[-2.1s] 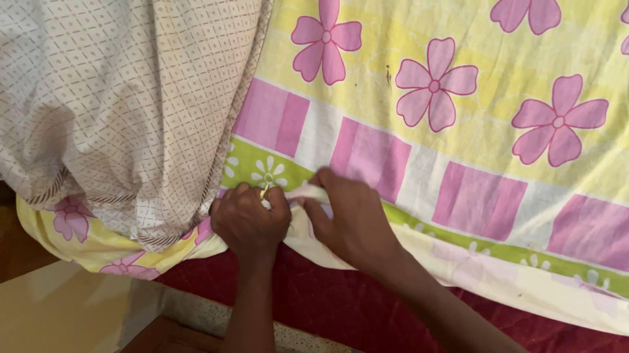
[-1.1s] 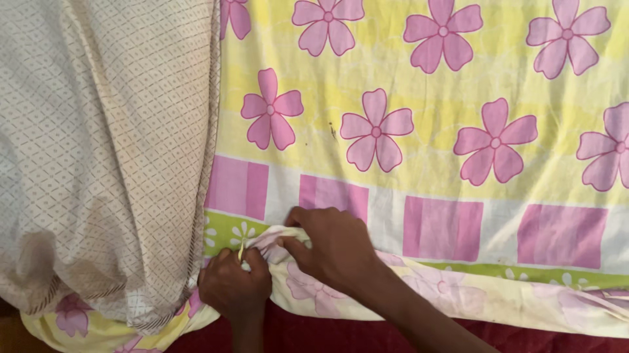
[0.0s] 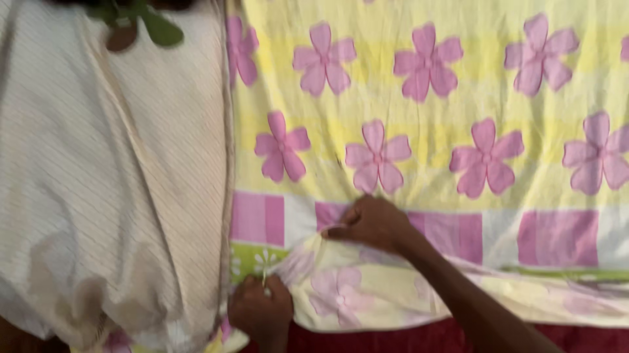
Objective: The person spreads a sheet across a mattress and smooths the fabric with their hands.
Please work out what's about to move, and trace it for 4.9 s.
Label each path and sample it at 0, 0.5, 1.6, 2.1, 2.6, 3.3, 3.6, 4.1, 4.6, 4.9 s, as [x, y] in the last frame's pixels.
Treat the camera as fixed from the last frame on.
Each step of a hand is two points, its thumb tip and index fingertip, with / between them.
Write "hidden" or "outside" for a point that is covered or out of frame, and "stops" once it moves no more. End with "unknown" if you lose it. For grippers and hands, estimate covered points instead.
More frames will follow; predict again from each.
yellow sheet with pink flowers: [423, 162] [437, 153] [447, 162] [469, 166] [482, 168] [488, 157] [488, 160] [493, 155] [509, 141] [513, 137]
left hand: [267, 278]/[265, 291] [327, 241]/[300, 235] [311, 247]/[296, 239] [458, 238]/[449, 228] [451, 230]/[443, 226] [379, 216]/[356, 237] [366, 191]/[345, 192] [408, 153]/[386, 147] [589, 192]/[560, 154] [587, 193]/[561, 155]
right hand: [329, 239]/[346, 239] [325, 227]/[370, 241] [436, 250]/[469, 261] [476, 269]/[480, 266] [564, 222]/[582, 227] [564, 180]/[598, 215] [566, 175]/[592, 214] [571, 165]/[574, 208] [582, 191]/[575, 219] outside

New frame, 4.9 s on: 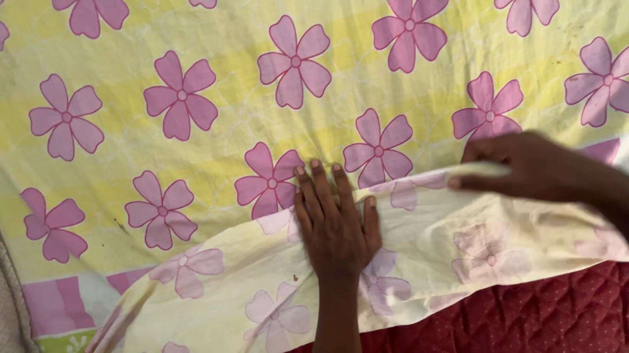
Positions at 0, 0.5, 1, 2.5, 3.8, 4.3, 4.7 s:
yellow sheet with pink flowers: [305, 147] [309, 147] [316, 147] [393, 118] [507, 96] [496, 98] [486, 61]
left hand: [369, 196]/[334, 165] [367, 194]/[336, 163] [366, 197]/[335, 166] [363, 205]/[343, 164] [521, 137]/[493, 98] [526, 139]/[502, 97] [608, 103]/[587, 59]
right hand: [451, 187]/[467, 181] [486, 180]/[503, 194] [466, 127]/[470, 134] [541, 70]/[547, 109] outside outside/[627, 122] outside

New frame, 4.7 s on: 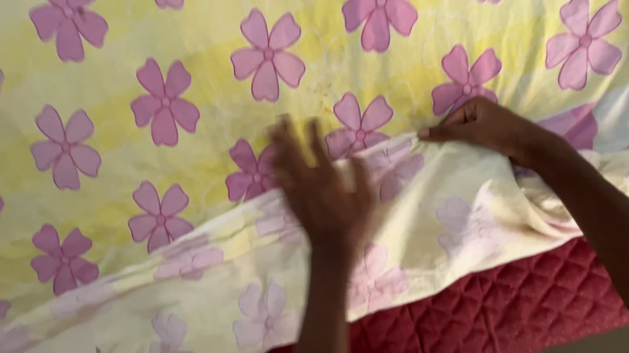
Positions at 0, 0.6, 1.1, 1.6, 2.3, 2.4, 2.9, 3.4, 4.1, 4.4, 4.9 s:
yellow sheet with pink flowers: [285, 113] [334, 103] [338, 102] [339, 104] [379, 74] [388, 72] [465, 57] [452, 68] [435, 75] [456, 71] [437, 75]
left hand: [347, 162]/[309, 127] [381, 145]/[343, 105] [380, 147]/[343, 106] [371, 140]/[347, 110] [532, 97]/[522, 47] [532, 97]/[521, 50] [539, 94]/[526, 50] [530, 100]/[519, 54] [517, 104]/[515, 57] [521, 107]/[517, 58] [499, 103]/[520, 51]
right hand: [423, 139]/[430, 153] [500, 163]/[499, 160] [527, 136]/[538, 125] [519, 63]/[530, 99] [507, 61]/[512, 95] [507, 61]/[510, 92] [547, 74]/[518, 95] outside/[606, 103] [621, 113]/[601, 100] outside [620, 124]/[583, 118]

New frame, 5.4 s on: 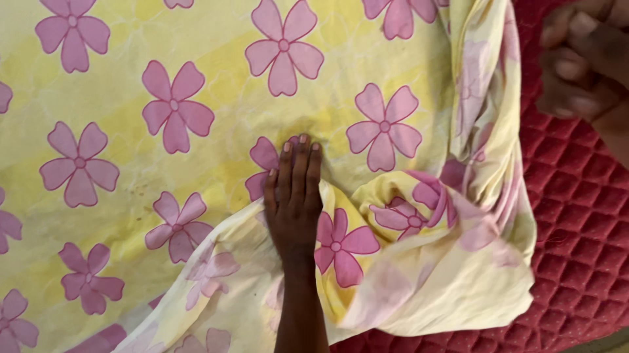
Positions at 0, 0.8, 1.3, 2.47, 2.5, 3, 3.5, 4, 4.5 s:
yellow sheet with pink flowers: [251, 162] [253, 168] [247, 165] [258, 160] [262, 163] [313, 162] [298, 169] [278, 167] [251, 144]
left hand: [302, 171]/[310, 139] [322, 189]/[309, 143] [331, 189]/[311, 145] [373, 163]/[347, 138] [395, 161]/[364, 133] [411, 157]/[384, 122] [409, 157]/[379, 123] [408, 159]/[377, 126] [405, 156]/[371, 122]
right hand: [527, 99]/[509, 94] [441, 183]/[433, 176] [421, 123]/[430, 83] [417, 76]/[429, 58] [417, 77]/[429, 57] [457, 96]/[466, 70] outside/[470, 5] outside/[445, 1] [432, 105]/[421, 72]

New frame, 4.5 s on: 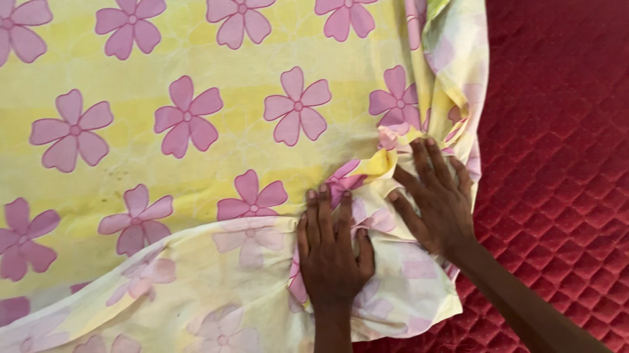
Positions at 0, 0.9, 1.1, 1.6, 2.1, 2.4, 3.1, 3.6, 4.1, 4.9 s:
yellow sheet with pink flowers: [236, 172] [257, 214] [268, 226] [312, 232] [304, 234] [296, 228] [313, 238] [361, 247] [335, 204] [299, 189]
left hand: [361, 230]/[342, 192] [381, 246]/[354, 209] [406, 273]/[374, 234] [444, 292]/[412, 259] [440, 286]/[406, 251] [436, 281]/[403, 247] [436, 286]/[407, 253] [422, 275]/[402, 248] [333, 250]/[338, 261] [301, 226]/[302, 250]
right hand: [395, 196]/[395, 167] [412, 195]/[399, 170] [437, 215]/[425, 192] [476, 232]/[460, 203] [486, 317]/[446, 260] [481, 276]/[436, 242] [478, 274]/[447, 244] [474, 231]/[446, 211] [418, 180]/[417, 172] [421, 158]/[417, 147]

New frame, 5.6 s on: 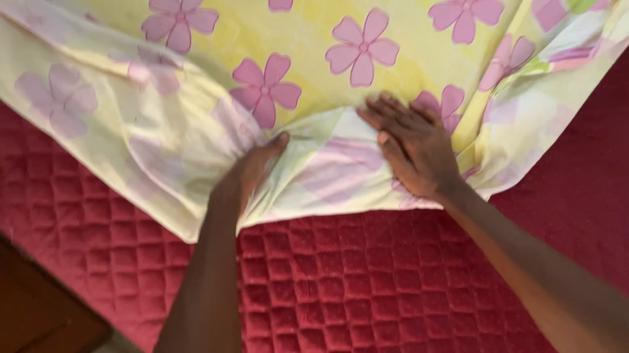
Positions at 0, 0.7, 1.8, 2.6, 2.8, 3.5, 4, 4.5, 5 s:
yellow sheet with pink flowers: [300, 98] [292, 79] [358, 82] [355, 81] [355, 69] [373, 74] [427, 66] [430, 63] [416, 68]
left hand: [286, 138]/[293, 151] [323, 107]/[302, 96] [383, 133]/[363, 102] [376, 134]/[360, 100] [375, 134]/[358, 100] [377, 128]/[362, 97] [385, 134]/[383, 103] [509, 167]/[456, 149] [416, 117]/[403, 138]
right hand: [381, 135]/[363, 108] [382, 127]/[364, 104] [392, 133]/[378, 106] [442, 118]/[425, 84] [443, 96]/[439, 53] [447, 91]/[444, 54] [548, 35]/[503, 57] [560, 100]/[538, 89] [505, 42]/[529, 56]

